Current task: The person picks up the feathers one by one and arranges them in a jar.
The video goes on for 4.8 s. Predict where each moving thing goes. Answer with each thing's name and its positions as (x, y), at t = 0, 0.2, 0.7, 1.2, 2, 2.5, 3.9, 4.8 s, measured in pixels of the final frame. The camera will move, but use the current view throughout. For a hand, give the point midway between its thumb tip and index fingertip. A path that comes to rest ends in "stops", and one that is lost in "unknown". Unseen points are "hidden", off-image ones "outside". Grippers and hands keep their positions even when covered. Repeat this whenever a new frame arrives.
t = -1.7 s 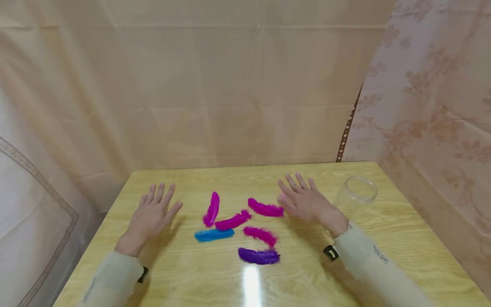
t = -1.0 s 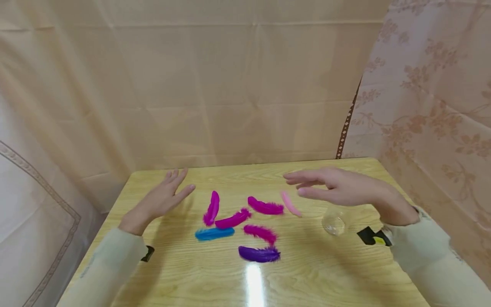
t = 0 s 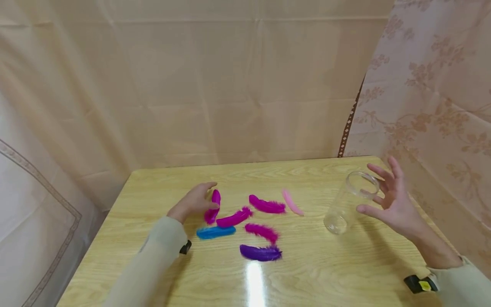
magenta feather: (214, 207) (214, 207) (214, 207) (215, 208) (214, 208) (214, 208) (213, 207) (218, 195)
left hand: (219, 194) (220, 194) (221, 194) (220, 196) (218, 201) (218, 200) (217, 196) (218, 182)
right hand: (373, 184) (361, 191) (352, 197) (351, 197) (347, 201) (345, 204) stops

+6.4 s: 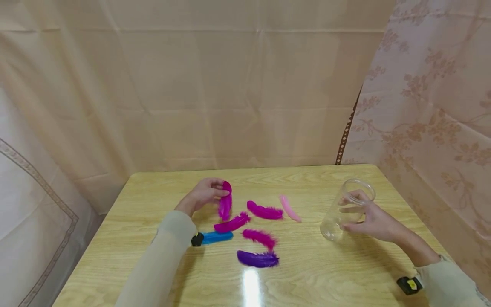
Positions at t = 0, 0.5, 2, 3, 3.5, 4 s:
magenta feather: (226, 200) (234, 199) (270, 201) (299, 196) (312, 195) (332, 193)
left hand: (229, 190) (237, 189) (272, 189) (302, 182) (314, 178) (333, 173)

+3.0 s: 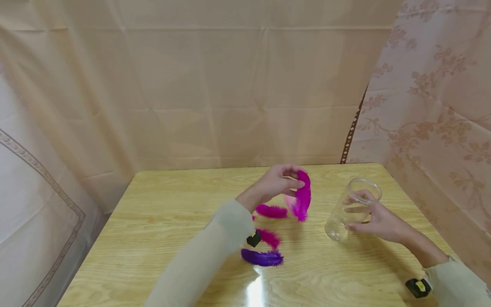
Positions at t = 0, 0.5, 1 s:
magenta feather: (303, 195) (317, 195) (337, 192)
left hand: (306, 181) (319, 177) (338, 173)

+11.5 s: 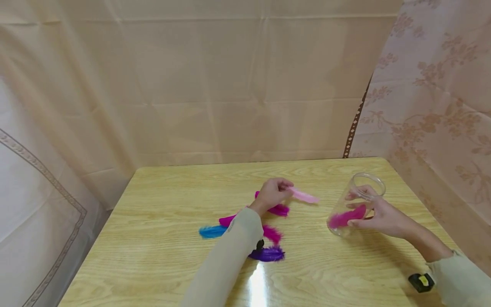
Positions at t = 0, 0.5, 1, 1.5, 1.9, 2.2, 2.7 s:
light pink feather: (302, 196) (308, 197) (320, 196) (326, 197) (329, 199) (326, 197) (337, 187)
left hand: (294, 190) (301, 187) (311, 190) (326, 186) (330, 186) (330, 184) (343, 173)

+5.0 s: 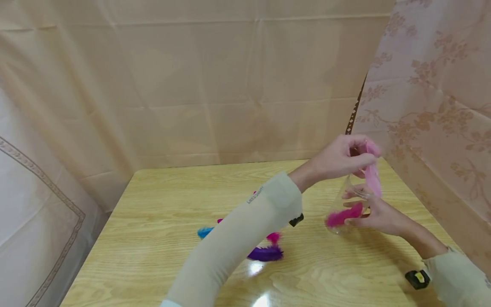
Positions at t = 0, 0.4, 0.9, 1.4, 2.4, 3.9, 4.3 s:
light pink feather: (372, 170) (383, 163) (373, 165) (371, 168) (383, 189) (359, 193) (346, 216)
left hand: (377, 160) (377, 160) (374, 165) (381, 165) (377, 185) (363, 185) (361, 184)

